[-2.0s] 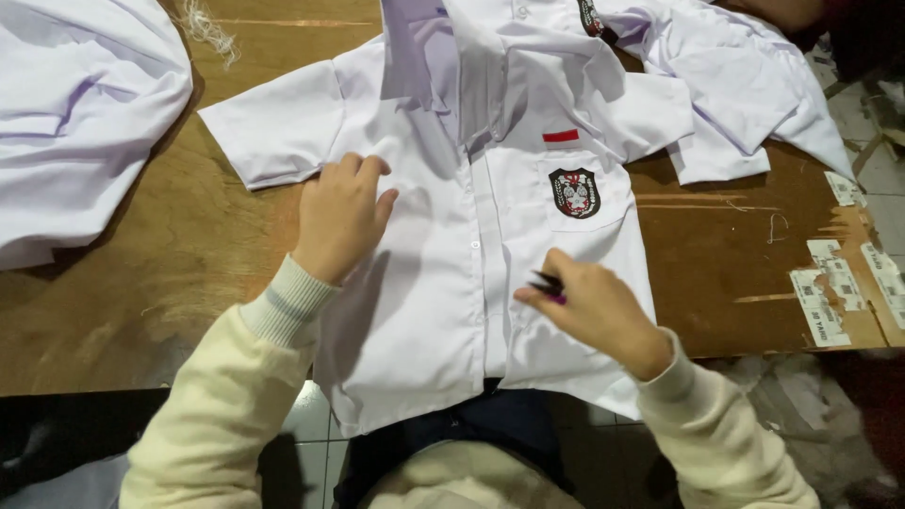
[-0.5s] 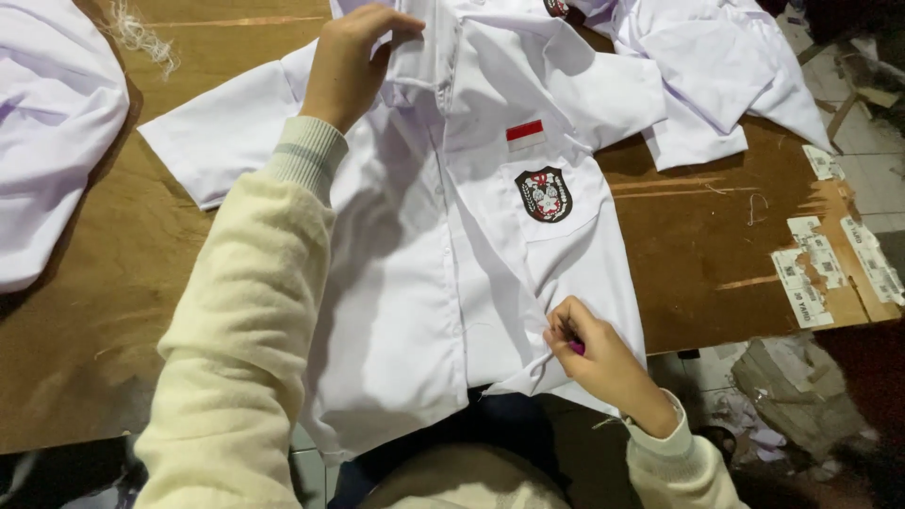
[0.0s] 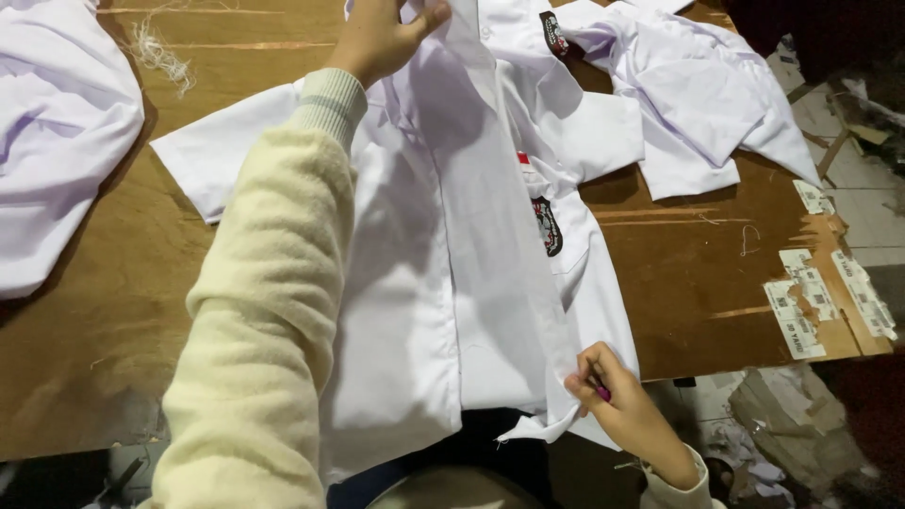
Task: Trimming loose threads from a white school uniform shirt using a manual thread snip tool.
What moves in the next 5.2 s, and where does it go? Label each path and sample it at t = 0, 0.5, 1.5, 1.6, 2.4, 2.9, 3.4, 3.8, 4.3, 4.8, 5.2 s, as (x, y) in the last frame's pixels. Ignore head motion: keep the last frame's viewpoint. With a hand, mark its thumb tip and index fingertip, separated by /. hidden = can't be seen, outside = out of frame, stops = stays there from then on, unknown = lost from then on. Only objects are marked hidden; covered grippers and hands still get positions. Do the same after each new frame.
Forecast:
white short-sleeved uniform shirt: (452, 254) (456, 255) (452, 258) (454, 258) (447, 241) (454, 238) (450, 234) stops
black and purple thread snips: (597, 386) (596, 418) hidden hidden (544, 159) (573, 92) (569, 82) (575, 85) (589, 85) (584, 89) (597, 77)
left hand: (451, 6)/(441, 15) (467, 65)/(451, 57) (475, 47)/(470, 40) (477, 55)/(478, 42) (447, 83)/(448, 54) (452, 91)/(448, 55) (439, 101)/(454, 65) (431, 100)/(451, 64) (435, 99)/(452, 58) (434, 51)/(425, 58) (429, 98)/(454, 60)
right hand: (568, 377)/(586, 384) (578, 422)/(596, 413) (630, 489)/(655, 493) (626, 486)/(639, 481) (509, 157)/(530, 144) (550, 79)/(557, 87) (544, 77)/(557, 71) (538, 102)/(549, 63) (560, 76)/(568, 44) (556, 106)/(563, 43) (596, 76)/(574, 40)

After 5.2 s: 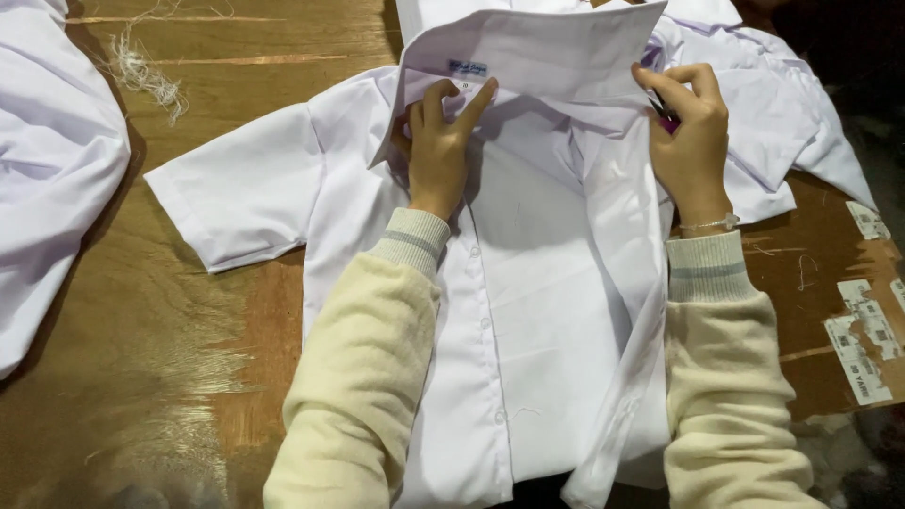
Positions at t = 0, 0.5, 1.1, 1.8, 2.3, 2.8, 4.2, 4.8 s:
white short-sleeved uniform shirt: (478, 283) (479, 284) (485, 282) (487, 286) (488, 298) (490, 298) (500, 292) (483, 292)
black and purple thread snips: (662, 110) (666, 110) (673, 121) (663, 120) (657, 123) (663, 121) (671, 124) (659, 136)
left hand: (458, 126)/(491, 87) (459, 125)/(492, 86) (524, 198)/(507, 183) (512, 206)/(515, 209) (371, 62)/(373, 68) (118, 59)/(121, 45) (499, 50)/(512, 31) (566, 199)/(584, 170)
right hand: (659, 108)/(638, 68) (678, 105)/(646, 69) (645, 121)/(635, 84) (638, 123)/(626, 89) (635, 124)/(624, 91) (635, 125)/(627, 92) (624, 142)/(640, 69) (615, 141)/(631, 130)

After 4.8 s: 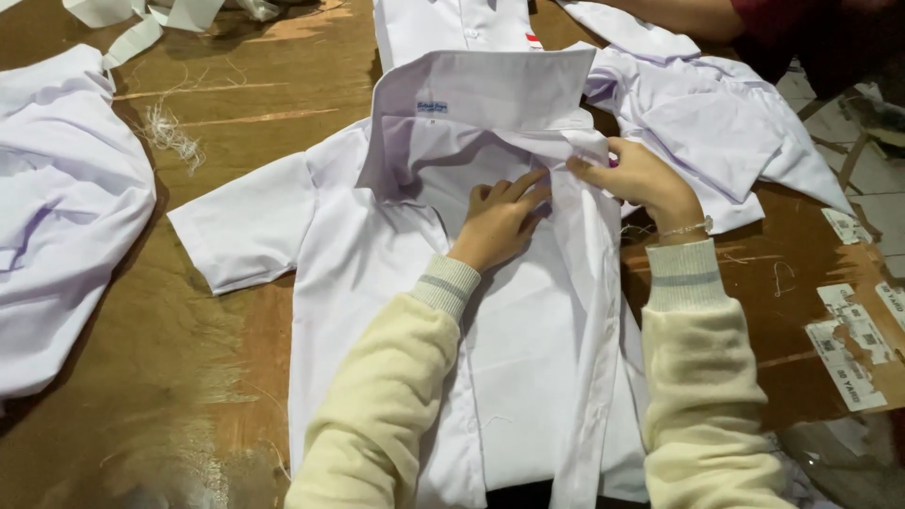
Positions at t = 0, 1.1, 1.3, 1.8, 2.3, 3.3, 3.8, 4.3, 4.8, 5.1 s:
black and purple thread snips: (612, 157) (646, 131) (648, 138) (625, 168) (629, 170) (581, 212) (581, 212) (582, 207) (591, 198) (613, 216)
left hand: (535, 219)/(550, 191) (523, 208)/(525, 203) (519, 204)/(520, 201) (510, 209)/(501, 209) (509, 197)/(502, 204) (553, 235)/(538, 222) (556, 254)/(541, 244) (556, 231)/(548, 229) (552, 225)/(548, 222) (557, 231)/(554, 218)
right hand: (570, 163)/(590, 154) (657, 159)/(631, 148) (633, 172)/(630, 156) (590, 195)/(612, 175) (610, 198)/(604, 156) (567, 230)/(568, 193) (566, 229)/(568, 191) (571, 219)/(571, 183) (582, 212)/(579, 181) (593, 227)/(593, 201)

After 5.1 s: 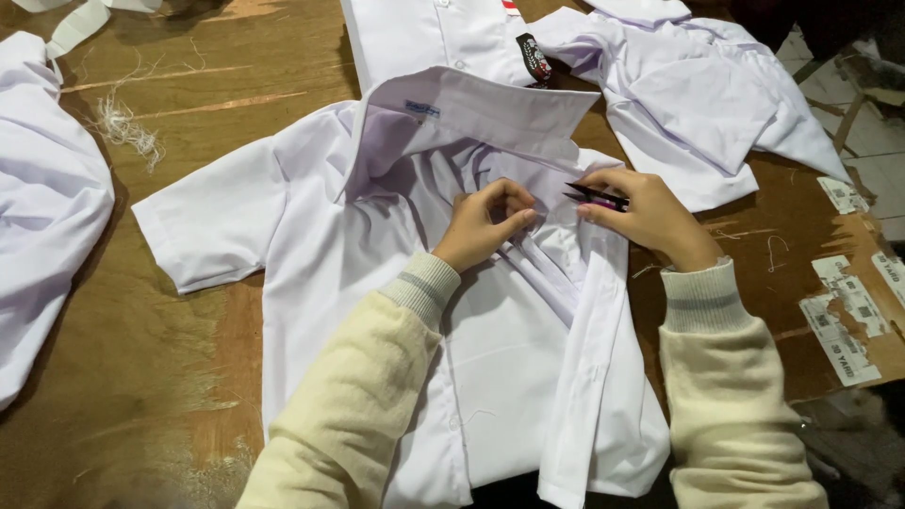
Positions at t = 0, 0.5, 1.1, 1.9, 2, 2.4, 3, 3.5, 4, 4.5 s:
black and purple thread snips: (598, 198) (601, 203) (601, 210) (590, 213) (589, 213) (588, 214) (589, 214) (588, 214) (604, 199) (600, 203)
left hand: (539, 216)/(536, 203) (530, 207)/(535, 193) (545, 203)/(553, 185) (554, 210)/(565, 192) (555, 210)/(564, 191) (557, 210)/(564, 192) (556, 210)/(563, 192) (557, 210)/(565, 192) (471, 99)/(454, 93) (123, 55)/(109, 50)
right hand: (577, 210)/(577, 182) (582, 224)/(582, 193) (585, 233)/(578, 205) (572, 232)/(572, 207) (571, 232)/(572, 209) (570, 232)/(571, 210) (571, 232)/(571, 212) (570, 232)/(571, 214) (586, 218)/(586, 195) (582, 221)/(581, 204)

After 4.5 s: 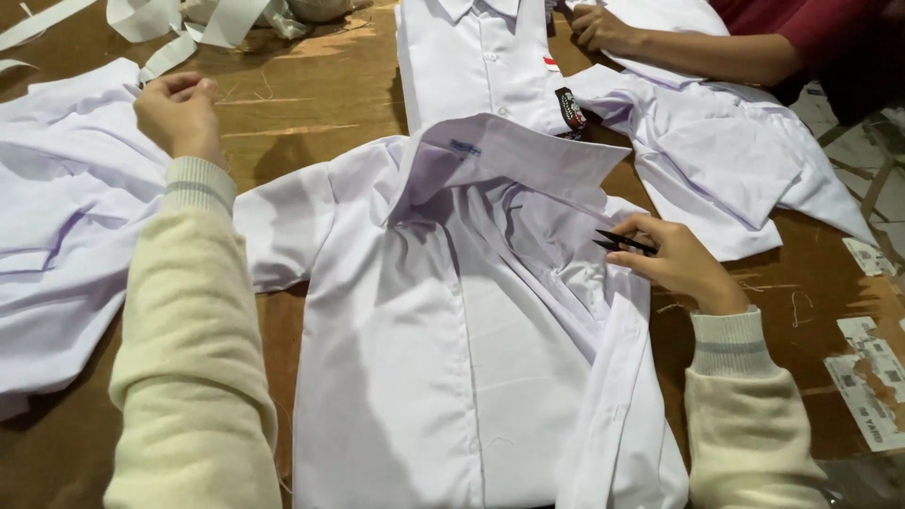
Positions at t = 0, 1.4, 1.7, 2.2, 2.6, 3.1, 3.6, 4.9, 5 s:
black and purple thread snips: (626, 245) (623, 225) (616, 230) (609, 235) (607, 237) (608, 239) (608, 239) (586, 271) (583, 270)
left hand: (211, 84)/(201, 79) (565, 273)/(550, 253) (545, 281)/(537, 268) (531, 260)/(533, 254) (537, 258)/(541, 249) (534, 301)/(537, 292) (547, 240)/(546, 237) (546, 257)/(545, 250) (545, 257)/(545, 251)
right hand: (608, 260)/(608, 244) (605, 230)/(613, 211) (597, 236)/(604, 215) (590, 242)/(597, 220) (588, 244)/(596, 221) (588, 245)/(595, 221) (588, 244)/(594, 221) (574, 286)/(574, 263) (572, 285)/(572, 263)

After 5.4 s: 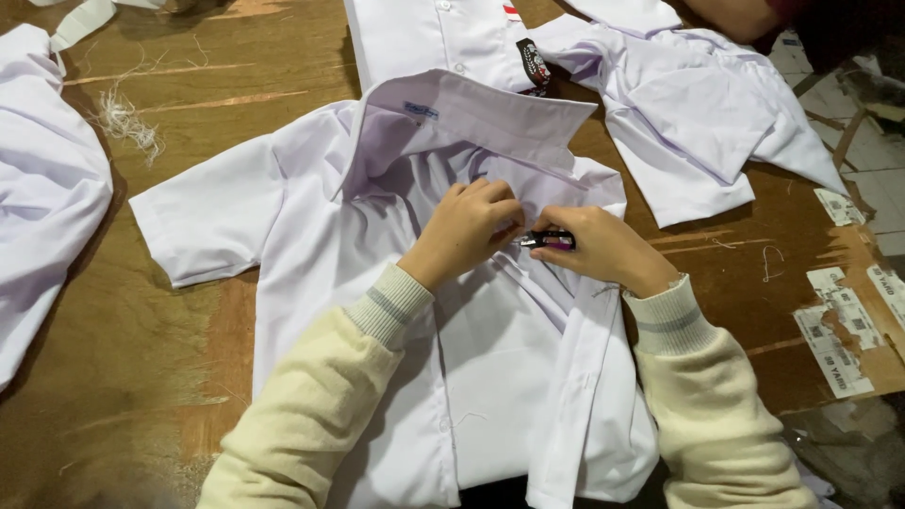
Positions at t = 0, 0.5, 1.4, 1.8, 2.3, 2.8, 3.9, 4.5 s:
black and purple thread snips: (546, 240) (544, 242) (546, 242) (549, 240) (550, 243) (547, 243) (550, 240) (571, 220)
left hand: (514, 230)/(517, 221) (515, 233)/(519, 226) (513, 236)/(516, 228) (511, 235)/(514, 227) (513, 235)/(513, 226) (514, 235)/(515, 229) (515, 237)/(514, 229) (151, 38)/(155, 39)
right hand: (537, 256)/(536, 232) (538, 261)/(537, 238) (539, 258)/(535, 237) (541, 259)/(537, 234) (538, 261)/(539, 238) (538, 260)/(535, 240) (541, 257)/(540, 239) (553, 235)/(558, 214)

